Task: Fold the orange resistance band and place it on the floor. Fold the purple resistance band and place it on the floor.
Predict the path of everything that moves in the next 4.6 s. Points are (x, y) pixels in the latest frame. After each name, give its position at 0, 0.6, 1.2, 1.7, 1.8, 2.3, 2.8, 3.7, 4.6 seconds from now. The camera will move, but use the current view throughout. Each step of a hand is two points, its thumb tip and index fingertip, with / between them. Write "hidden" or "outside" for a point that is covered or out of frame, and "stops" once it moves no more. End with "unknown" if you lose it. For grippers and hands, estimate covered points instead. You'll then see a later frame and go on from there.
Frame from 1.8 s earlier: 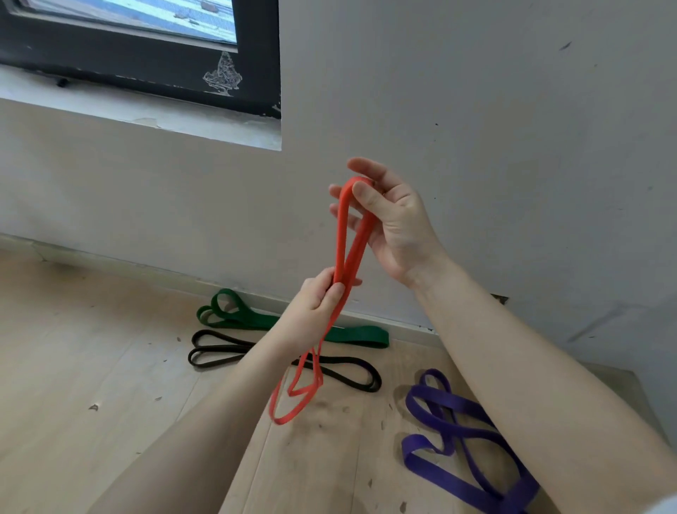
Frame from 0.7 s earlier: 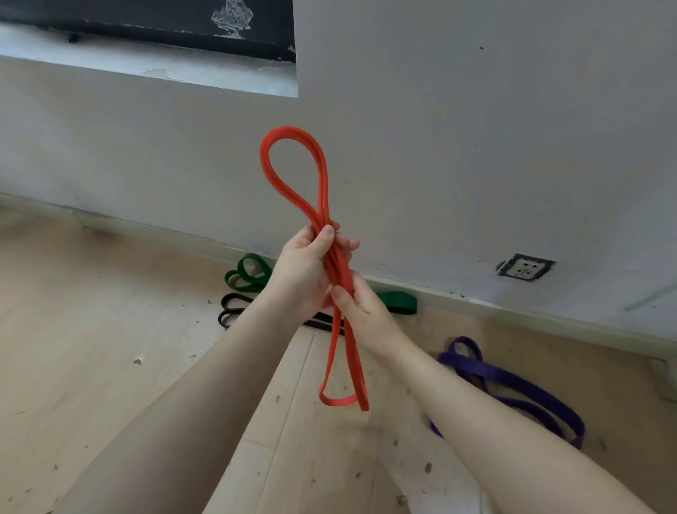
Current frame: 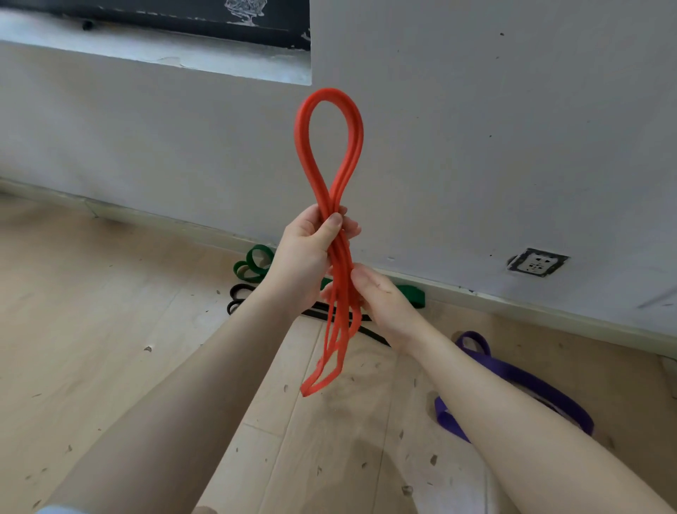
orange resistance band: (338, 249) (322, 271) (317, 336) (306, 369) (309, 366) (308, 357) (304, 359) (292, 355) (292, 355)
purple resistance band: (513, 382) (513, 382) (513, 382) (513, 382) (513, 382) (513, 382) (513, 382) (511, 406) (512, 418)
left hand: (335, 213)/(347, 208) (302, 227)/(312, 225) (293, 303)/(301, 307) (246, 347)/(249, 346) (252, 349)/(258, 346) (262, 339)/(268, 343) (263, 342)/(263, 361) (401, 369)/(399, 373) (422, 398)/(416, 372)
right hand: (347, 266)/(325, 269) (324, 293)/(322, 273) (303, 340)/(306, 339) (350, 381)/(352, 371) (357, 379)/(359, 373) (377, 361)/(368, 345) (378, 383)/(381, 365) (486, 420)/(484, 392) (406, 387)/(407, 380)

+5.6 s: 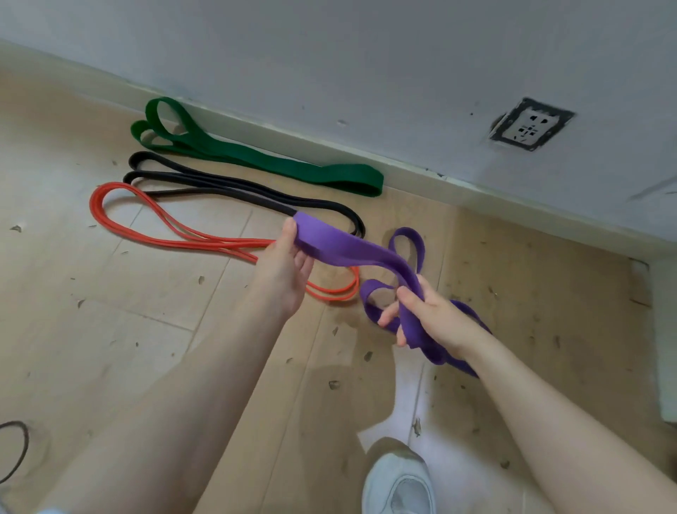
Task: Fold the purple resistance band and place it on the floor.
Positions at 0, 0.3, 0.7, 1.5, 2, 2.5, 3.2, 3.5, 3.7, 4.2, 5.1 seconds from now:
purple resistance band: (400, 276) (406, 308) (438, 302) (585, 145) (605, 132) (657, 135) (544, 200) (528, 241) (501, 238) (463, 235) (536, 197)
left hand: (294, 221)/(306, 223) (313, 231)/(307, 228) (442, 171)/(447, 155) unknown
right hand: (395, 285)/(389, 282) (417, 304)/(409, 306) (446, 313)/(444, 297) outside unknown

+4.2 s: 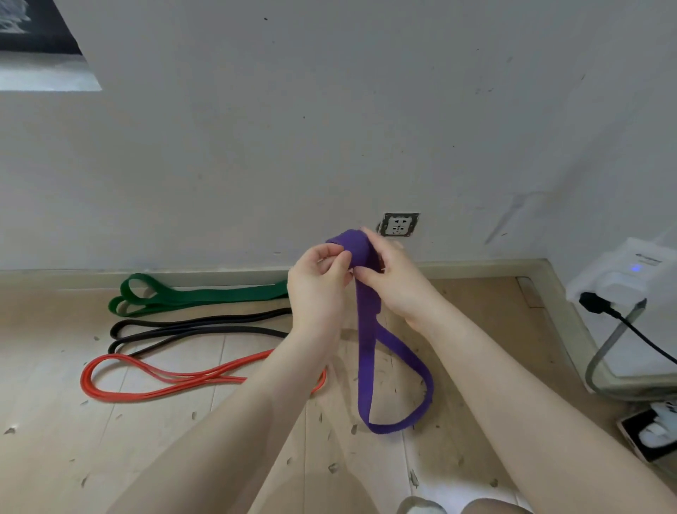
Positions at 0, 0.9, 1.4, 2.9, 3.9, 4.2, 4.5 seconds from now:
purple resistance band: (367, 318) (392, 288) (405, 272) (421, 282) (407, 264) (391, 279) (390, 276)
left hand: (344, 254)/(347, 249) (404, 215)/(404, 203) (391, 184)/(397, 174) (425, 206)/(431, 173) (429, 200)/(435, 173) (419, 199)/(420, 185) (428, 184)/(407, 162)
right hand: (353, 265)/(354, 223) (423, 204)/(410, 209) (416, 197)/(413, 178) (437, 209)/(434, 200) (413, 197)/(423, 193) (415, 206)/(427, 208) (378, 246)/(395, 198)

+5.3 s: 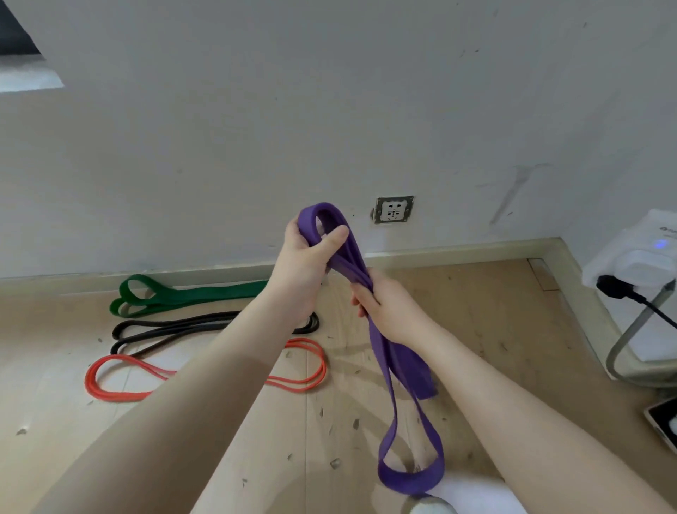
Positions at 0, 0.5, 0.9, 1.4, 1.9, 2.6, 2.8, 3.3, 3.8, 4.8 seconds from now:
purple resistance band: (386, 334) (351, 399) (289, 418) (255, 445) (210, 444) (179, 450) (193, 449) (189, 459) (186, 460) (179, 501)
left hand: (345, 229)/(327, 214) (300, 341)/(290, 339) (207, 399)/(203, 404) (155, 446)/(151, 459) (111, 433)/(101, 453) (85, 430)/(76, 450) (95, 445)/(86, 458) (126, 456)/(81, 448) (78, 468)/(57, 457) (47, 496)/(35, 513)
right hand: (351, 280)/(349, 289) (330, 375)/(322, 366) (306, 417)/(300, 385) (347, 421)/(340, 416) (336, 466)/(326, 447) (271, 445)/(288, 437) (295, 479)/(303, 471) (299, 465)/(291, 455) (215, 451)/(222, 419) (208, 498)/(220, 476)

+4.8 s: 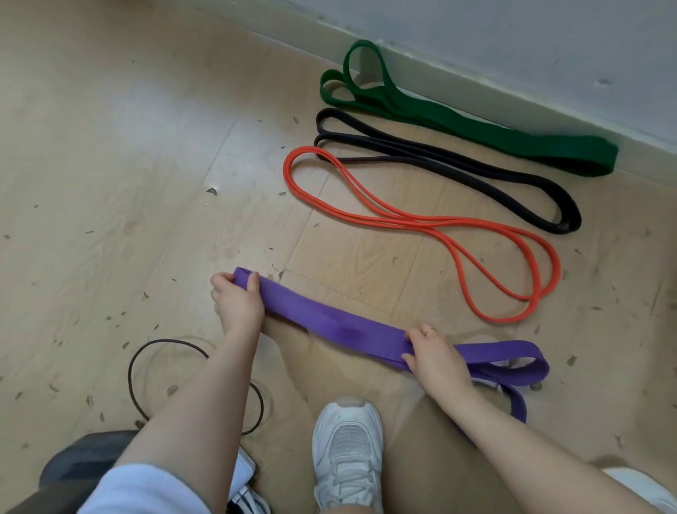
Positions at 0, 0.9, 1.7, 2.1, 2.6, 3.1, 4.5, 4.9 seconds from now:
purple resistance band: (376, 339) (396, 280) (374, 291) (369, 289) (369, 285) (379, 289) (365, 289) (365, 289)
left hand: (250, 270)/(234, 278) (265, 233)/(252, 238) (292, 243)/(276, 233) (429, 339)/(425, 301) (477, 333)/(474, 299) (484, 319)/(463, 298) (424, 348)/(453, 315) (422, 358)/(439, 316)
right hand: (402, 350)/(411, 333) (469, 353)/(481, 313) (442, 326)/(437, 292) (434, 345)/(460, 299) (486, 389)/(517, 383) (538, 369)/(549, 349) (529, 355)/(529, 358) (536, 350)/(545, 346)

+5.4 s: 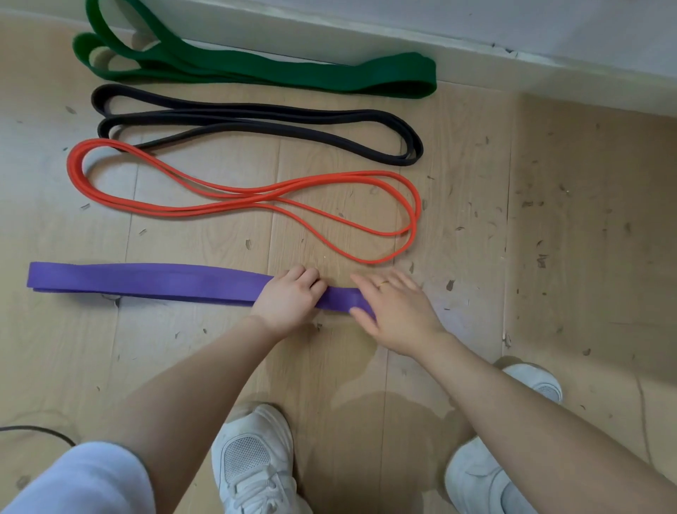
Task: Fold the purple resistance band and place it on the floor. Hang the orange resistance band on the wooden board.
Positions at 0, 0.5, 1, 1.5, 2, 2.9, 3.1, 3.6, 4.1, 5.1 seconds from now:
orange resistance band: (252, 198) (252, 198) (252, 198) (252, 198) (252, 198) (239, 201) (238, 198) (223, 196) (266, 95) hidden
purple resistance band: (224, 285) (235, 293) (233, 292) (263, 284) (254, 285) (269, 283) stops
left hand: (298, 313)/(310, 291) (296, 310)/(313, 278) (297, 296)/(297, 267) (190, 331)/(196, 294) (157, 301)/(136, 264) (99, 194)/(81, 185) (84, 180)/(51, 184) (58, 139)/(60, 136) outside unknown
right hand: (354, 304)/(356, 278) (395, 314)/(372, 289) (370, 317)/(378, 275) (382, 308)/(387, 303) (339, 303)/(325, 272) (221, 192)/(230, 189) (181, 188)/(200, 162) (188, 195)/(186, 182) (253, 98)/(244, 91) unknown

